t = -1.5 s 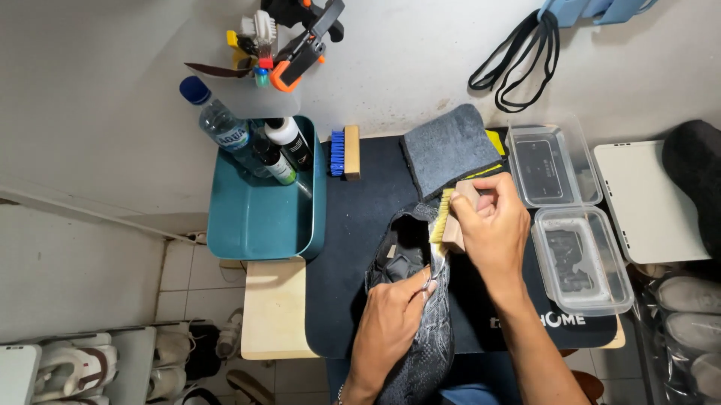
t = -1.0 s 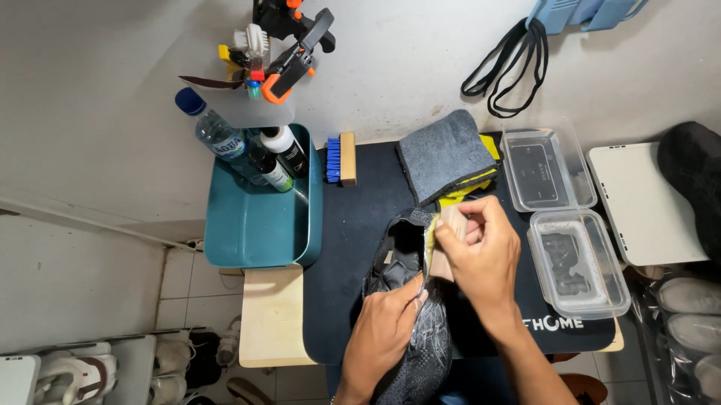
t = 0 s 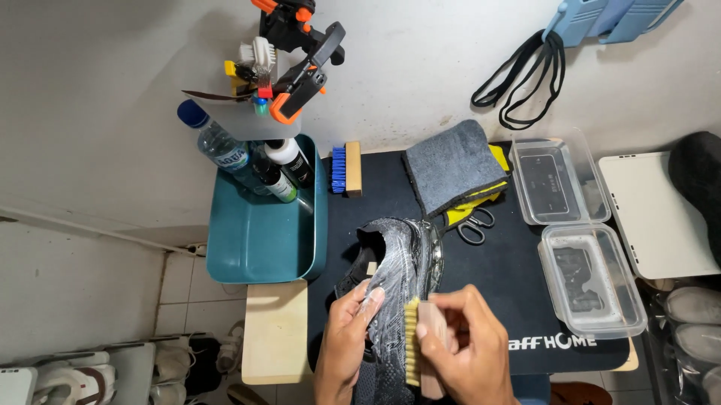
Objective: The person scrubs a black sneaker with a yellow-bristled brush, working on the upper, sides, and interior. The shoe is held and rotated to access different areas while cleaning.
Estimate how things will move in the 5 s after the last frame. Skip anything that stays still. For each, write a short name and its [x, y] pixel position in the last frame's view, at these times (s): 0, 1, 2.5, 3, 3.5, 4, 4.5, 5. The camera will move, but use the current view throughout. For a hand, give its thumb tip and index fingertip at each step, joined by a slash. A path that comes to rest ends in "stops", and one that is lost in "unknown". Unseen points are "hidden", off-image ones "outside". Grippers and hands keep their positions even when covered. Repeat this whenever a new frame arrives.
black sneaker: [392, 311] [411, 312] [437, 289] [439, 288] [438, 288] [435, 288] stops
wooden brush with yellow bristles: [424, 347] [469, 267] [478, 334] [492, 292] [473, 312] [461, 327] [472, 359] [493, 380]
left hand: [383, 290]/[398, 277] [395, 290]/[384, 276] [461, 288]/[462, 246] [460, 287]/[463, 245] [457, 286]/[462, 248] [464, 274]/[463, 251] [460, 282]/[456, 250] [453, 273]/[448, 249]
right hand: [421, 325]/[430, 307] [477, 248]/[492, 229] [479, 319]/[501, 303] [497, 278]/[521, 267] [475, 295]/[496, 283] [463, 306]/[485, 291] [474, 341]/[484, 322] [499, 357]/[510, 337]

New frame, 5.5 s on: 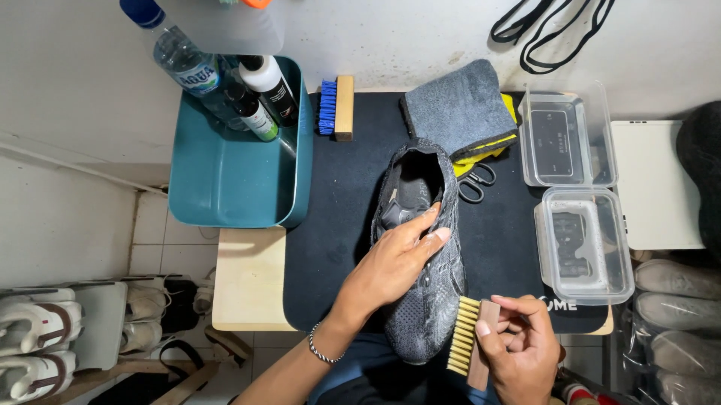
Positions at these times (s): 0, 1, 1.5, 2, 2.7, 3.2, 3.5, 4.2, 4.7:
wooden brush with yellow bristles: [472, 341] [457, 305] [473, 251] [460, 274] [445, 300] [455, 299] [475, 247] [457, 267] [470, 247]
left hand: [446, 230]/[438, 204] [458, 228]/[450, 208] [459, 235]/[441, 205] [462, 232]/[446, 204] [454, 232]/[443, 209] [462, 227]/[429, 199] [453, 223]/[427, 198] [449, 218]/[421, 198] [454, 221]/[419, 192]
right hand: [483, 321]/[495, 302] [458, 289]/[477, 274] [476, 239]/[508, 227] [454, 253]/[481, 247] [440, 281]/[461, 268] [452, 282]/[477, 271] [474, 239]/[500, 225] [460, 248]/[487, 241] [478, 228]/[505, 223]

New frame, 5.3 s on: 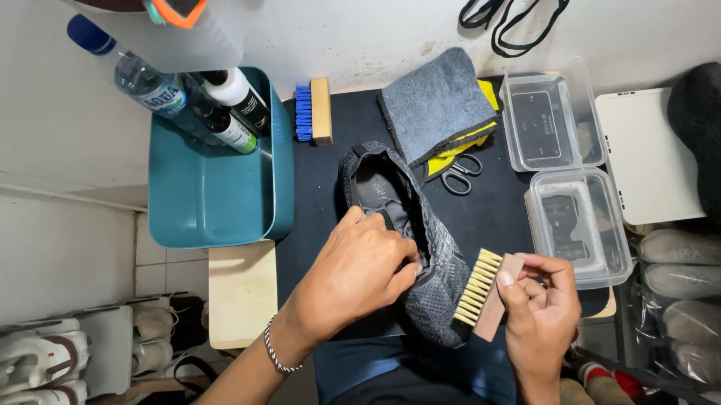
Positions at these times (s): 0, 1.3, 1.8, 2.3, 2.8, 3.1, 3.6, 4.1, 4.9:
black sneaker: [408, 243] [401, 233] [397, 256] [375, 270] [379, 285] [377, 287] [372, 283] [379, 274] [393, 278]
wooden brush with yellow bristles: [489, 294] [428, 299] [482, 257] [459, 308] [439, 349] [426, 277] [407, 227] [406, 259] [429, 252]
left hand: [416, 263]/[398, 271] [413, 268]/[412, 272] [399, 302]/[394, 288] [379, 235]/[356, 266] [383, 248]/[390, 236] [381, 242]/[391, 214] [374, 240]/[400, 247] [381, 253]/[374, 296] [388, 267]/[408, 254]
right hand: [507, 274]/[522, 260] [432, 280]/[462, 275] [493, 230]/[514, 229] [464, 273]/[470, 270] [437, 320]/[448, 308] [426, 241]/[438, 245] [414, 194]/[431, 194] [407, 227]/[426, 224] [434, 220]/[450, 222]

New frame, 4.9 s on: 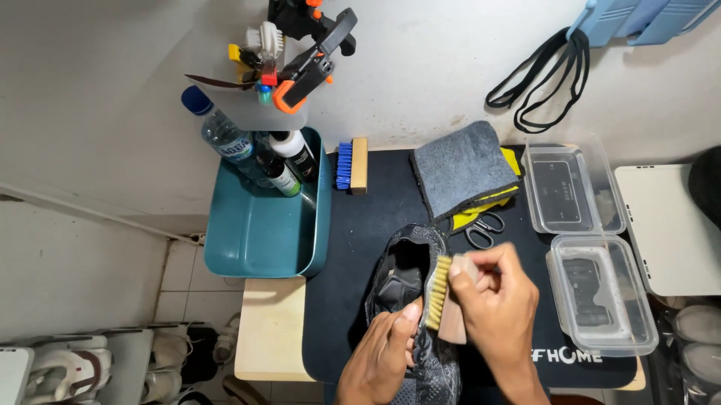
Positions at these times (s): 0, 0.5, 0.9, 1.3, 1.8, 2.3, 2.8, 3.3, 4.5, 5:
black sneaker: [412, 320] [415, 323] [415, 322] [392, 320] [368, 331] [368, 344] [369, 344] [368, 342] [372, 342] [380, 325]
wooden brush with yellow bristles: [448, 297] [454, 276] [453, 282] [449, 372] [482, 336] [482, 325] [460, 354] [466, 366] [461, 363] [437, 357]
left hand: [409, 308]/[428, 298] [406, 296]/[406, 336] [413, 309]/[423, 292] [399, 291]/[396, 316] [412, 360]/[416, 338] [437, 359]/[443, 339] [435, 361]/[454, 335] [439, 342]/[440, 337] [447, 346]/[444, 331] [428, 327]/[427, 321]
right hand: [455, 266]/[469, 270] [461, 248]/[475, 253] [461, 255]/[478, 253] [449, 341]/[453, 330] [501, 310]/[496, 299] [501, 303]/[510, 296] [472, 327]/[480, 316] [463, 349]/[472, 337] [474, 342]/[484, 336] [452, 338]/[461, 336]

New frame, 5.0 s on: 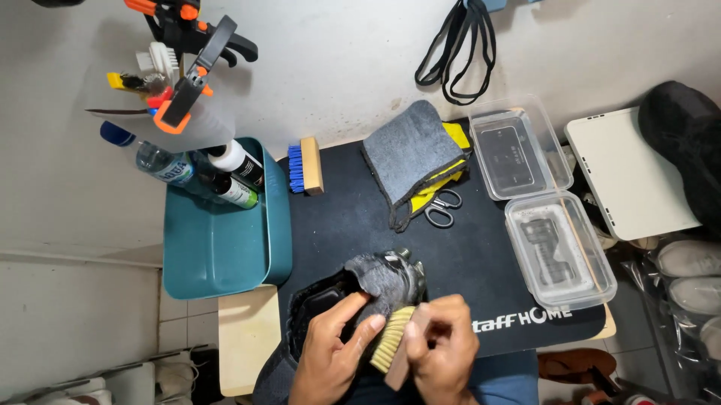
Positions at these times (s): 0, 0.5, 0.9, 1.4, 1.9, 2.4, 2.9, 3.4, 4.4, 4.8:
black sneaker: [336, 322] [339, 346] [339, 356] [382, 352] [398, 280] [381, 275] [377, 276] [368, 288] [376, 293] [379, 284]
wooden brush with yellow bristles: [400, 343] [454, 310] [451, 317] [515, 364] [496, 376] [473, 367] [467, 308] [464, 321] [476, 378] [489, 336]
left hand: [381, 315]/[384, 310] [418, 357]/[406, 341] [437, 353]/[406, 352] [484, 380]/[449, 404] [451, 373]/[447, 368] [439, 364]/[434, 357] [432, 378]/[422, 364] [446, 382]/[421, 370] [447, 394]/[433, 369] [446, 386]/[431, 363]
right hand: [411, 322]/[422, 318] [448, 282]/[435, 271] [443, 280]/[437, 282] [521, 326]/[497, 317] [500, 355]/[498, 338] [485, 336]/[480, 323] [465, 270]/[465, 278] [463, 285]/[461, 285] [488, 350]/[492, 338] [510, 304]/[509, 298]

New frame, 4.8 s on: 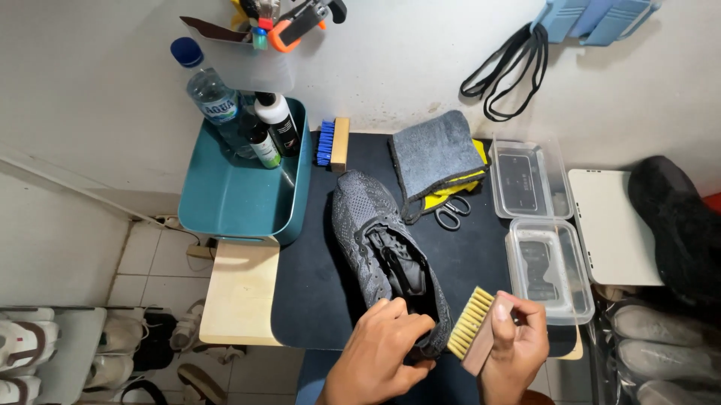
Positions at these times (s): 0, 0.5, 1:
wooden brush with yellow bristles: [477, 330] [457, 311] [457, 286]
left hand: [431, 364]/[422, 340] [433, 368]/[406, 347] [439, 359]/[420, 342]
right hand: [504, 302]/[501, 299] [465, 275]/[464, 268] [460, 249]/[460, 248]

